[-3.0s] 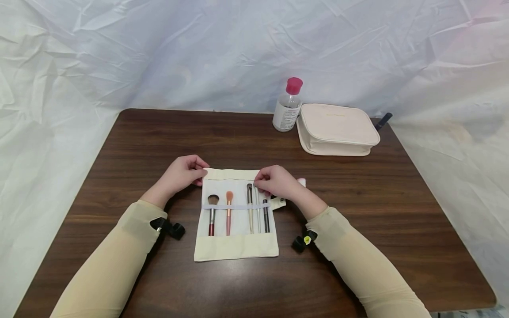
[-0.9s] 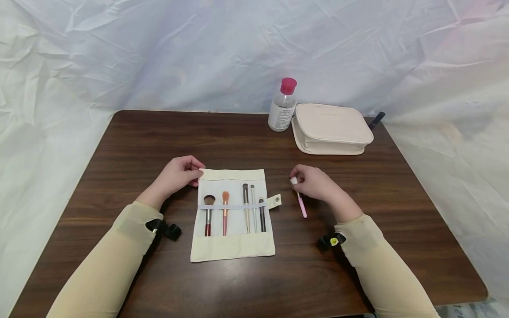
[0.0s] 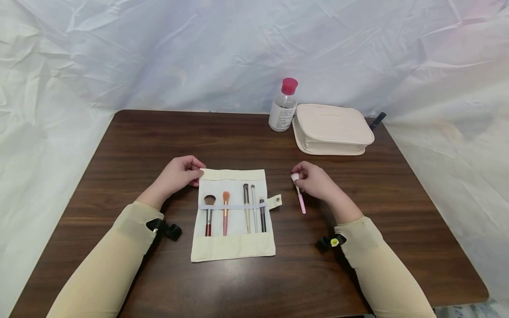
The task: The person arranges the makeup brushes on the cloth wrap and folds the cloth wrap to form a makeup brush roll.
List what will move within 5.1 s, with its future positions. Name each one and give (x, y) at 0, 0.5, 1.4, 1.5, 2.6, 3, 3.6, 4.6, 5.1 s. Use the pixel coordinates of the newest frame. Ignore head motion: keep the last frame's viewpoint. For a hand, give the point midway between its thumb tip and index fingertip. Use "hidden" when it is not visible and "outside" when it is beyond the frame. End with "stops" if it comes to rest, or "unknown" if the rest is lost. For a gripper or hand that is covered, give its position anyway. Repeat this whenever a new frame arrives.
pink makeup brush with white bristles: (299, 193) (295, 191) (278, 187) (277, 186) (268, 189) (259, 191) (254, 191) (249, 190) hidden
right hand: (297, 177) (292, 175) (273, 170) (273, 170) (260, 172) (255, 174) (251, 174) (249, 173) unknown

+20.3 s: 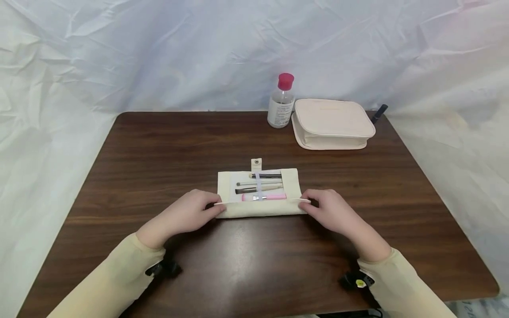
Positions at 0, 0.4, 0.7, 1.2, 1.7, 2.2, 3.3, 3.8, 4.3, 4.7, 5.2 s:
cream cloth brush wrap: (260, 196) (260, 195) (260, 194) (259, 193) (259, 194) (259, 193) (260, 187) (260, 182) stops
left hand: (220, 212) (220, 204) (220, 203) (218, 203) (219, 200) (229, 206) (226, 195) (231, 181) (227, 178) (223, 178) (247, 178)
right hand: (303, 207) (302, 200) (301, 197) (300, 195) (297, 193) (292, 200) (294, 189) (292, 174) (291, 172) (292, 171) (287, 171)

